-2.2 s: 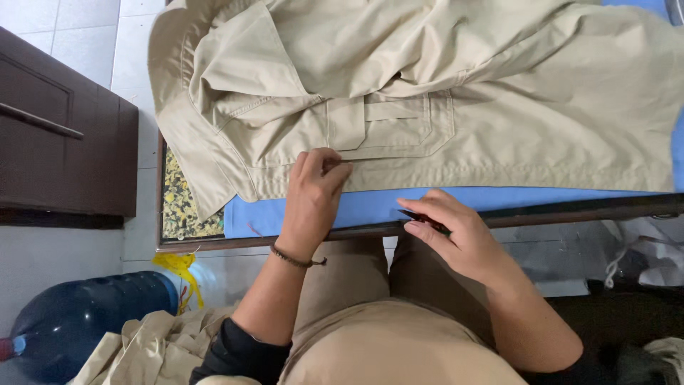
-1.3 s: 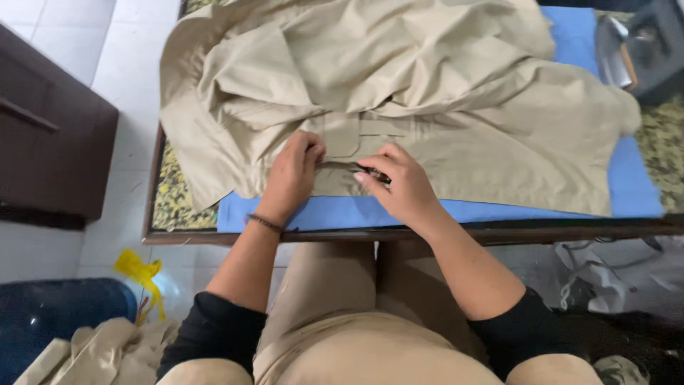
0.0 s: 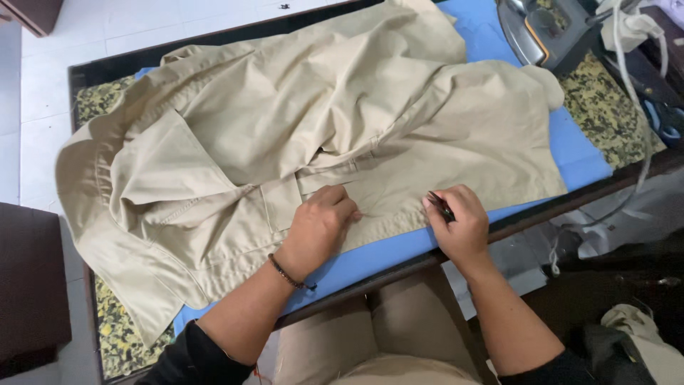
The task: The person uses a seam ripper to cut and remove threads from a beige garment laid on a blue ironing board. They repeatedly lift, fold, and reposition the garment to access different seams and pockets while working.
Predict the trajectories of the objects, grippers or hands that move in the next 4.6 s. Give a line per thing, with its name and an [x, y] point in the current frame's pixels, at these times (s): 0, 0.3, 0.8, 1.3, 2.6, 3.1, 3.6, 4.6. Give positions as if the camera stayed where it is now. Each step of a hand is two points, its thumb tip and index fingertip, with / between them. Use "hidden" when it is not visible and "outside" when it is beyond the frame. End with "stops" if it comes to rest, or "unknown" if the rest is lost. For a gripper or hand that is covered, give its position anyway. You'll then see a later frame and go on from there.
black and red thread snips: [441, 206] [442, 207] [442, 211] [443, 210] [378, 215] [367, 224] [431, 205] [396, 219]
left hand: [359, 213]/[349, 216] [352, 201]/[348, 205] [353, 319]/[376, 323] [361, 221]/[367, 214] [340, 194]/[338, 194] [338, 193]/[338, 193] [351, 215]/[348, 215] [352, 204]/[346, 207]
right hand: [422, 201]/[431, 198] [427, 198]/[431, 198] [428, 199]/[429, 200] [428, 199]/[430, 198] [367, 219]/[364, 206] [359, 225]/[359, 218] [415, 204]/[422, 195] [383, 219]/[387, 209]

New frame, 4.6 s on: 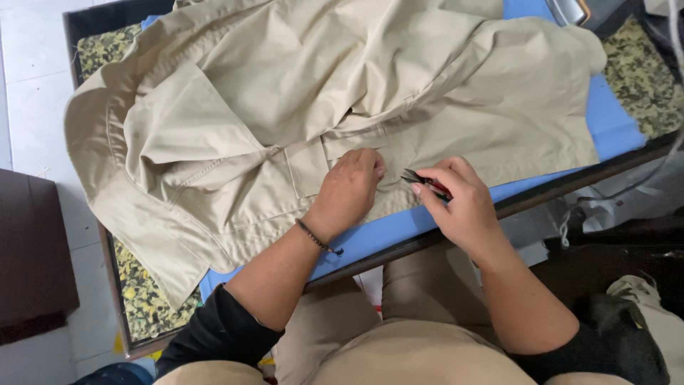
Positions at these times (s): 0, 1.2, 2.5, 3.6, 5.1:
black and red thread snips: [430, 185] [408, 186] [433, 159] [518, 150] [434, 159]
left hand: [382, 170]/[374, 172] [379, 170]/[375, 172] [396, 195]/[394, 153] [429, 157]/[418, 149] [416, 137]/[413, 138]
right hand: [416, 185]/[420, 174] [403, 184]/[405, 182] [417, 157]/[424, 149] [498, 150]/[519, 137] [423, 157]/[430, 155]

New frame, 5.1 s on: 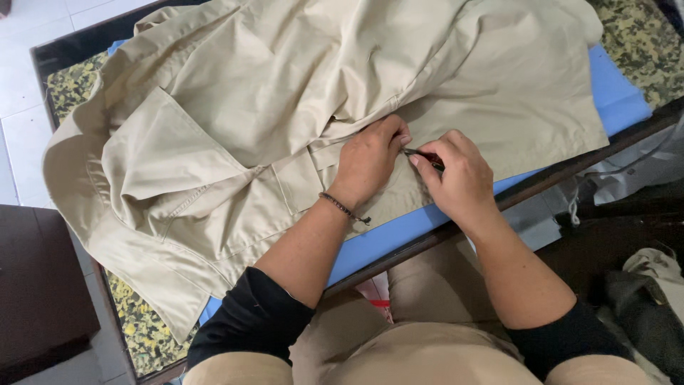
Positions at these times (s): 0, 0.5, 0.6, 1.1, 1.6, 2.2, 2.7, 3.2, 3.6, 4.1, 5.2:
beige long-sleeved shirt: [318, 118] [318, 118] [318, 118] [318, 118] [320, 124] [323, 125] [323, 125] [325, 123] [331, 126] [331, 126] [296, 137]
black and red thread snips: [427, 158] [456, 172] [483, 181] [580, 165] [646, 171] [528, 194] [536, 187] [600, 161] outside [654, 170] [416, 71]
left hand: [406, 138]/[403, 139] [411, 131]/[409, 145] [434, 161]/[420, 183] [447, 206]/[453, 166] [446, 207]/[453, 163] [442, 208]/[452, 184] [436, 207]/[449, 193] [433, 207]/[437, 198] [458, 207]/[437, 201] [444, 210]/[434, 198] [365, 121]/[352, 115]
right hand: [415, 158]/[423, 155] [435, 169]/[442, 166] [455, 178]/[463, 175] [561, 151]/[572, 146] [619, 158]/[615, 162] [511, 188]/[518, 186] [508, 183]/[528, 157] [575, 154]/[573, 161] outside [617, 156]/[617, 158] [368, 102]/[381, 98]

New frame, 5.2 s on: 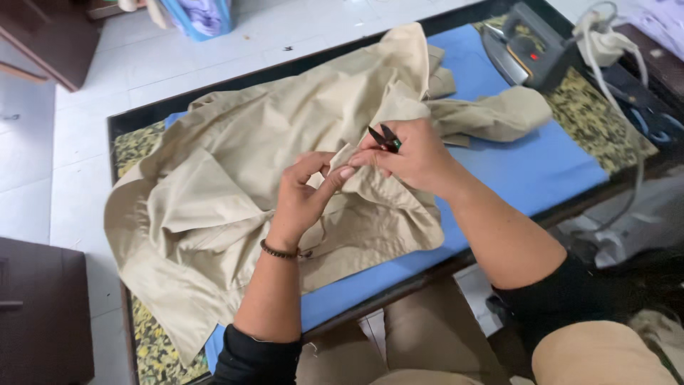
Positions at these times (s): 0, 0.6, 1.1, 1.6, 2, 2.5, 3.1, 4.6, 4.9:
beige long-sleeved shirt: [299, 187] [286, 177] stops
black and red thread snips: [387, 139] [336, 107] [316, 141] [309, 141] [312, 139] [337, 131] [325, 141] stops
left hand: [351, 174]/[342, 170] [283, 145]/[289, 142] [269, 145]/[277, 142] [282, 147]/[290, 145] [282, 146]/[291, 143] [290, 146]/[296, 148] [285, 151]/[297, 160] stops
right hand: [353, 160]/[362, 157] [312, 107]/[316, 127] [304, 148]/[301, 136] [299, 142]/[297, 137] [302, 140]/[300, 135] [310, 143]/[318, 133] [303, 139]/[303, 138] [305, 140]/[308, 135] [307, 139]/[309, 130]

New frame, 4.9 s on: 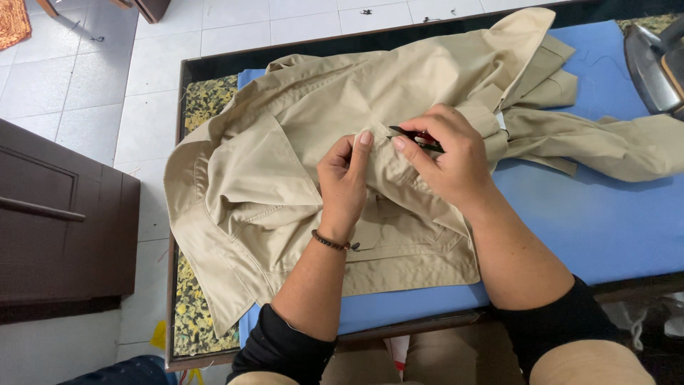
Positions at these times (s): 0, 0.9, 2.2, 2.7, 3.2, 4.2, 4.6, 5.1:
black and red thread snips: [417, 139] [410, 144] [422, 148] [455, 130] [431, 147] [460, 123] [414, 136] [412, 137]
left hand: [364, 135]/[374, 151] [365, 136]/[376, 151] [379, 144]/[366, 135] [388, 148]/[390, 143] [387, 152]/[395, 139] [380, 139]/[387, 133] [369, 134]/[376, 129] [373, 136]/[380, 132]
right hand: [397, 135]/[403, 125] [390, 142]/[397, 131] [387, 154]/[393, 134] [418, 113]/[425, 106] [394, 138]/[392, 132] [446, 110]/[435, 112] [397, 135]/[401, 122] [397, 133]/[398, 127]

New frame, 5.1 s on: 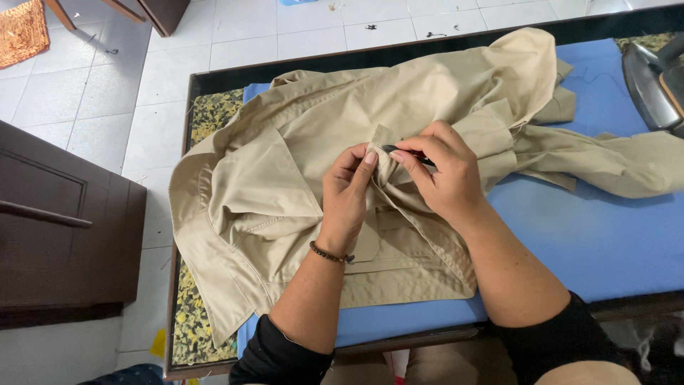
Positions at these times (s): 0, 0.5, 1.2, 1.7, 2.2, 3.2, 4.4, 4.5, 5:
beige long-sleeved shirt: [361, 169] [363, 171] [379, 174] [376, 152] [354, 156] [368, 208] [370, 189] [374, 191] [383, 195]
black and red thread snips: [410, 154] [409, 154] [439, 157] [517, 230] [574, 284] [541, 343] [584, 328] [584, 351] [560, 346]
left hand: [373, 152]/[380, 149] [381, 157]/[386, 150] [381, 163]/[386, 160] [216, 159]/[222, 157] [197, 153]/[199, 134] [500, 262]/[505, 255] [524, 304]/[516, 313] [529, 313]/[517, 318] [536, 332]/[521, 325]
right hand: [396, 149]/[397, 144] [396, 147]/[400, 142] [407, 145]/[409, 141] [581, 179]/[605, 149] [583, 277]/[576, 265] [509, 316]/[510, 299] [580, 327]/[585, 302] [561, 335]/[571, 316] [546, 333]/[551, 318]

